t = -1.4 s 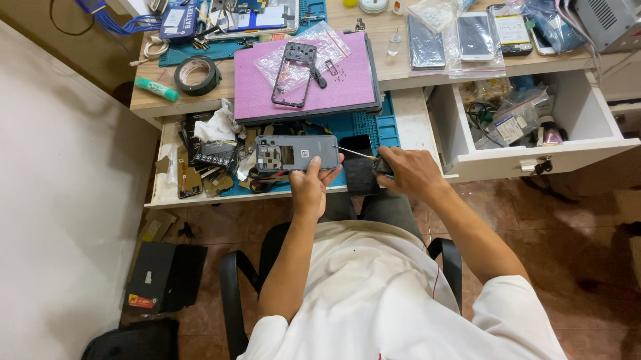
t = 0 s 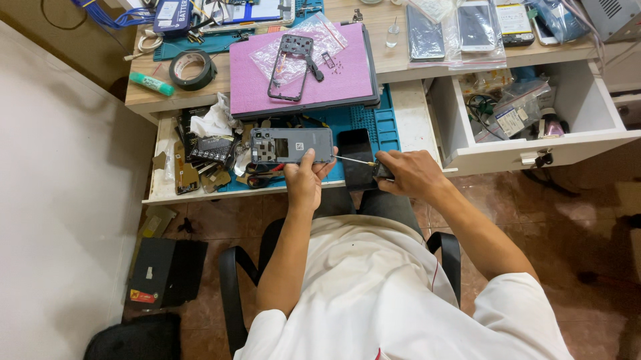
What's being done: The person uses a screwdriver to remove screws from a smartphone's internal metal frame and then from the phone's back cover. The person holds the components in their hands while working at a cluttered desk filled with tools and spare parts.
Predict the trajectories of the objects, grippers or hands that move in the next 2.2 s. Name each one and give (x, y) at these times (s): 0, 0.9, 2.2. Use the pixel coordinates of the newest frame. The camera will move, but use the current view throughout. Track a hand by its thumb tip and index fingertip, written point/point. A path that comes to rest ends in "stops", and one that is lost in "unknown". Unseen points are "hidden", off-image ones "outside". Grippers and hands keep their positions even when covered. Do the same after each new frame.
left hand: (314, 148)/(312, 141) (313, 147)/(311, 140) (299, 143)/(303, 131)
right hand: (381, 181)/(378, 156) (381, 183)/(379, 157) (364, 182)/(368, 158)

